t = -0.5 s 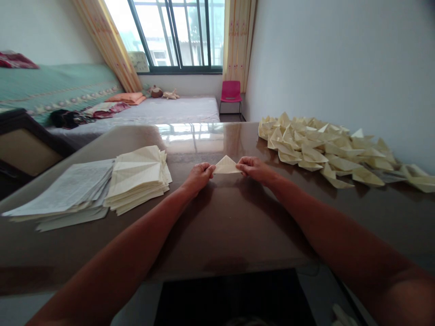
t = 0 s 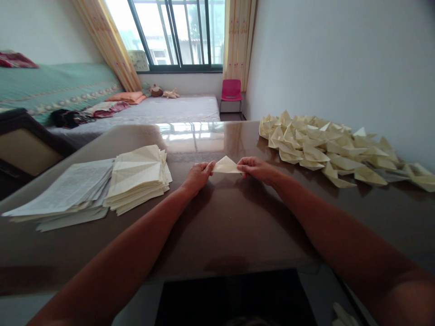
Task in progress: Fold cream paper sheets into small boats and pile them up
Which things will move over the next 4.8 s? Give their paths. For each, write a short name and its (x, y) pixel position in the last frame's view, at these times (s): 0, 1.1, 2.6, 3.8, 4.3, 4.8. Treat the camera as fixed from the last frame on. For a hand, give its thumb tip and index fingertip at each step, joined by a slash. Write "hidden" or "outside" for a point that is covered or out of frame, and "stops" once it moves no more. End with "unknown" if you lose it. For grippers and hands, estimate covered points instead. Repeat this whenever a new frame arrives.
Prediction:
cream folded paper boat: (226, 166) (229, 172) (231, 174) (228, 182) stops
left hand: (216, 162)/(210, 176) (226, 176)/(227, 167) (228, 173)/(232, 168) (219, 181)/(222, 178) (220, 185)/(224, 187) (224, 184)/(229, 181)
right hand: (235, 169)/(239, 172) (229, 182)/(223, 165) (229, 179)/(223, 170) (238, 178)/(231, 176) (241, 182)/(232, 182) (236, 182)/(235, 181)

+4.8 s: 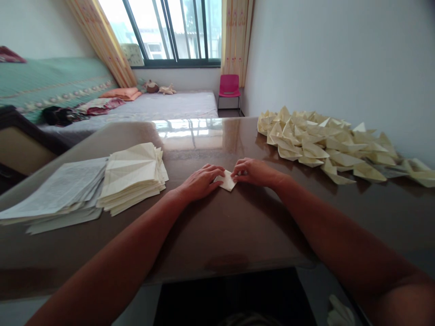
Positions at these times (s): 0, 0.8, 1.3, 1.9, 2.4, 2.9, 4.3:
left hand: (223, 182)/(228, 179) (223, 184)/(228, 171) (219, 178)/(226, 168) (214, 181)/(222, 171) (218, 184)/(228, 177) (222, 184)/(224, 187) (219, 175)/(211, 180)
right hand: (235, 180)/(234, 179) (227, 185)/(227, 186) (230, 181)/(227, 182) (232, 180)/(227, 181) (232, 181)/(227, 180) (235, 191)/(229, 181) (230, 173)/(232, 171)

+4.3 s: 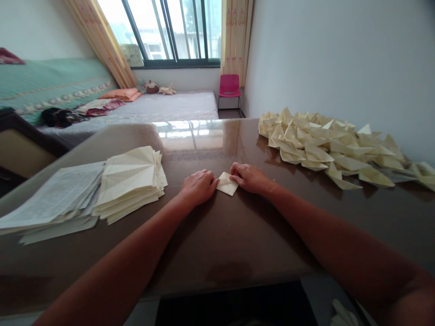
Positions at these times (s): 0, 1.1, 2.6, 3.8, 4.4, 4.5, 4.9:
cream folded paper boat: (228, 184) (230, 183) (225, 167) (225, 180) stops
left hand: (220, 180)/(212, 185) (219, 188)/(227, 185) (220, 174)/(216, 172) (219, 179)/(219, 181) (219, 179)/(220, 174) (219, 179)/(220, 173) (221, 181)/(224, 174)
right hand: (231, 178)/(233, 176) (246, 187)/(238, 188) unknown

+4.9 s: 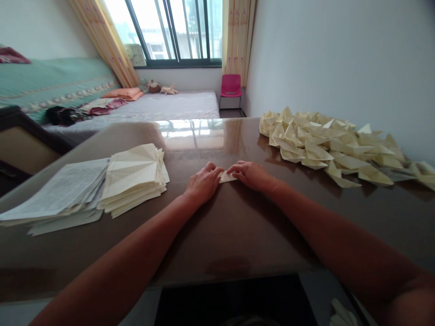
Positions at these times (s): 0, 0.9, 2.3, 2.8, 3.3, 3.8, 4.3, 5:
left hand: (221, 177)/(224, 171) (211, 190)/(217, 189) (222, 173)/(221, 164) (225, 177)/(226, 165) (229, 176)/(227, 160) (225, 176)/(230, 158) (222, 179)/(221, 172) (224, 185)/(221, 189)
right hand: (234, 175)/(228, 175) (242, 183)/(240, 185) (227, 180)/(225, 171) (225, 180)/(222, 175) (225, 179)/(220, 175) (227, 175)/(222, 168) (232, 179)/(228, 175) (232, 182)/(233, 184)

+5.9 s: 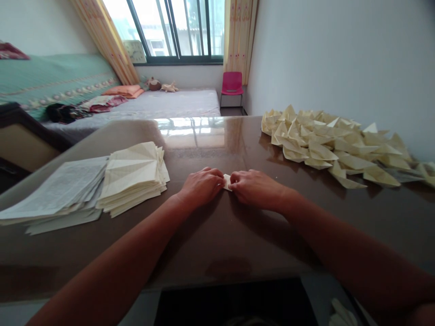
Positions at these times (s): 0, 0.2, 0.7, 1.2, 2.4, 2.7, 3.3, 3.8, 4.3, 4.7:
cream folded paper boat: (227, 182) (226, 182) (230, 182) (228, 184) (229, 178) (229, 175) (224, 160) (223, 163) (220, 161) (224, 162)
left hand: (224, 184)/(225, 186) (224, 186)/(225, 188) (226, 184)/(225, 172) (228, 182)/(224, 182) (223, 173)/(221, 174) (222, 169)/(220, 171) (209, 156)/(208, 158) (225, 171)/(217, 154) (221, 164)/(215, 160) (223, 165)/(218, 162)
right hand: (235, 191)/(231, 191) (230, 196)/(221, 192) (231, 184)/(229, 174) (229, 183)/(228, 178) (227, 170)/(229, 174) (229, 166)/(230, 169) (238, 152)/(241, 155) (236, 155)/(240, 158) (236, 154)/(238, 157) (228, 168)/(230, 165)

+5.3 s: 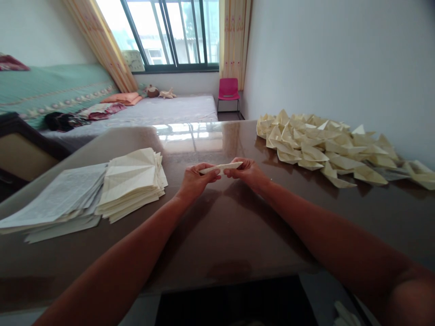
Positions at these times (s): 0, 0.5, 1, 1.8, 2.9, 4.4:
cream folded paper boat: (222, 168) (223, 175) (223, 176) (322, 125) hidden hidden
left hand: (222, 170)/(219, 170) (217, 179)/(218, 176) (213, 182)/(215, 183) (213, 179)/(218, 172) (215, 180)/(221, 181) (139, 177)/(147, 179)
right hand: (226, 172)/(230, 172) (228, 176)/(229, 175) (230, 182)/(233, 178) (312, 123)/(312, 123) (230, 166)/(228, 163) (218, 174)/(214, 179)

